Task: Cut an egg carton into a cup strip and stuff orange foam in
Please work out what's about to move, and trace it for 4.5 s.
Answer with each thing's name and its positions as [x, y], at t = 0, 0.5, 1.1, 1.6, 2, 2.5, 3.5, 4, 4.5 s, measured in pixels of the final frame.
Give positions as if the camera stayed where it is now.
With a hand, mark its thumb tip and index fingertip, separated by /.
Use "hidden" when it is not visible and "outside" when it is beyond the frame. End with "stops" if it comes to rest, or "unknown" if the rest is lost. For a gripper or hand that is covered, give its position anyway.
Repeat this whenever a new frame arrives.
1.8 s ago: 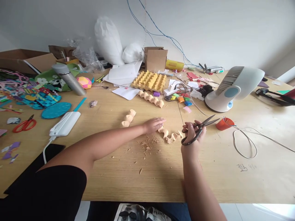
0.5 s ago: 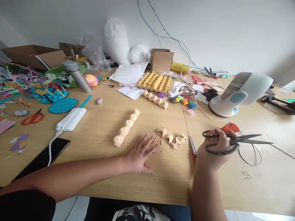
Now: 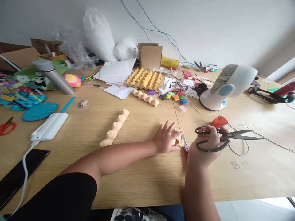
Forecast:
black metal scissors: [228, 136] [222, 134] [219, 133] [219, 132] [219, 133] [220, 132] [218, 133] [216, 131] [178, 123]
egg carton scraps: [177, 139] [176, 129] [170, 126] [175, 118] stops
left hand: [179, 149]/[182, 132] [180, 144]/[181, 123] [175, 131]/[174, 123] [165, 127]/[161, 115] [157, 147]/[151, 131] [167, 156]/[177, 143] [134, 171]/[141, 151] [166, 149]/[171, 137] [125, 131]/[122, 115]
right hand: [211, 129]/[221, 128] [207, 128]/[214, 126] [205, 128]/[212, 126] [204, 127]/[210, 127] [203, 128]/[212, 128] [203, 127]/[211, 127] [203, 128]/[212, 127] [199, 127]/[208, 126] [168, 125]/[173, 121]

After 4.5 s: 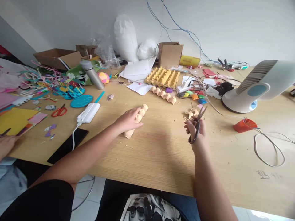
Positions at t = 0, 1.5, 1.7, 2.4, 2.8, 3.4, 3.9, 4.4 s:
black metal scissors: [198, 121] hidden [227, 125] [219, 124] [222, 126] [225, 126] [234, 129] [237, 130]
five-cup egg carton strip: [136, 120] hidden [214, 120] [206, 120] [208, 121] [213, 123] [219, 124] [224, 125]
left hand: [144, 124]/[142, 109] [152, 108]/[147, 103] [189, 122]/[184, 113] [125, 121]/[119, 115] [194, 126]/[192, 115] [124, 161]/[133, 145] [195, 136]/[198, 125] [167, 173]/[185, 174]

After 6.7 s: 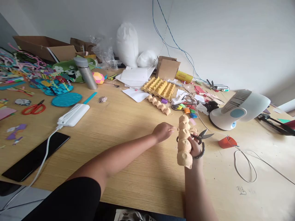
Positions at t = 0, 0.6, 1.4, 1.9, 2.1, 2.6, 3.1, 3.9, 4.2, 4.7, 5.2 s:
black metal scissors: [200, 138] [165, 143] [163, 144] [164, 144] [169, 142] [174, 143] [172, 145] [171, 145] [171, 145] [174, 143] [171, 142]
five-cup egg carton strip: [184, 138] [150, 137] [151, 137] [151, 140] [152, 141] [155, 154] [155, 159] [155, 161] [155, 162] [157, 157] [155, 154]
left hand: [174, 130]/[175, 133] [154, 136]/[153, 128] [152, 142]/[152, 129] [153, 148]/[153, 132] [154, 151]/[154, 134] [155, 152]/[158, 140] [151, 138]/[150, 143] [151, 140]/[150, 145] [150, 139]/[147, 146] [147, 136]/[150, 136] [156, 147]/[157, 138]
right hand: [190, 136]/[193, 135] [155, 145]/[159, 141] [159, 143]/[160, 140] [160, 145]/[160, 141] [161, 145]/[163, 140] [164, 145]/[169, 142] [161, 151]/[165, 145] [161, 152]/[165, 145] [160, 152]/[163, 145] [164, 149]/[168, 141] [160, 145]/[164, 141]

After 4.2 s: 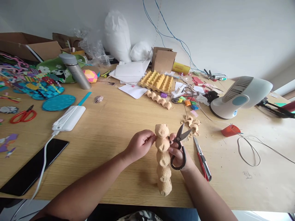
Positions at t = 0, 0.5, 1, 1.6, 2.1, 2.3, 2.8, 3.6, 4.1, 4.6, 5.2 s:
black metal scissors: [178, 139] [181, 137] [178, 136] [167, 139] [167, 140] [168, 140] [169, 141] [185, 131] [183, 131] [178, 135] [167, 141]
five-cup egg carton strip: [163, 158] [165, 154] [163, 150] [150, 149] [151, 155] [150, 156] [151, 156] [150, 162] [149, 162] [147, 157] [147, 155]
left hand: [156, 136]/[154, 143] [152, 133]/[154, 132] [164, 143]/[163, 134] [151, 136]/[152, 139] [151, 143]/[153, 145] [151, 144]/[153, 146] [151, 144]/[152, 146] [156, 151]/[156, 154] [157, 152]/[156, 155] [152, 143]/[152, 146] [151, 143]/[151, 146]
right hand: [168, 148]/[170, 141] [173, 145]/[175, 136] [167, 141]/[170, 136] [161, 144]/[164, 139] [162, 146]/[163, 144] [163, 146]/[164, 146] [164, 147]/[166, 146] [174, 137]/[178, 132] [173, 139]/[176, 132] [169, 141]/[171, 135] [161, 147]/[162, 145]

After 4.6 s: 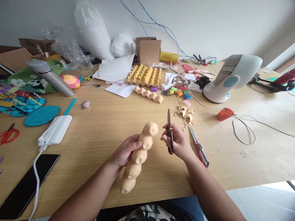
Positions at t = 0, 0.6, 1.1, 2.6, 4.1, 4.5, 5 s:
black metal scissors: [170, 128] [160, 136] stops
right hand: [160, 136]/[163, 129] [154, 143]/[156, 140] [154, 142]/[156, 140] [155, 144]/[157, 142] [154, 142]/[157, 138] [154, 142]/[158, 140] [154, 144]/[157, 143]

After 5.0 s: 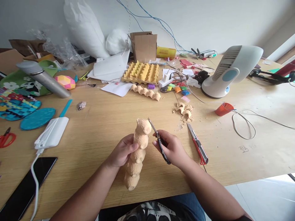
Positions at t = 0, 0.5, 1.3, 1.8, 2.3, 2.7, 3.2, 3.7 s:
black metal scissors: [157, 134] [158, 135] [172, 124] [169, 124] [168, 126] [167, 126] [168, 125] [170, 125]
five-cup egg carton strip: [138, 154] [138, 155] [134, 159] [131, 161] [133, 162] [134, 162] [134, 161] [131, 152]
right hand: [151, 143]/[154, 141] [150, 142]/[156, 142] [162, 132]/[163, 125] [162, 136]/[162, 126] [162, 138]/[161, 127] [162, 138]/[161, 127] [162, 136]/[161, 126] [160, 129]/[163, 124]

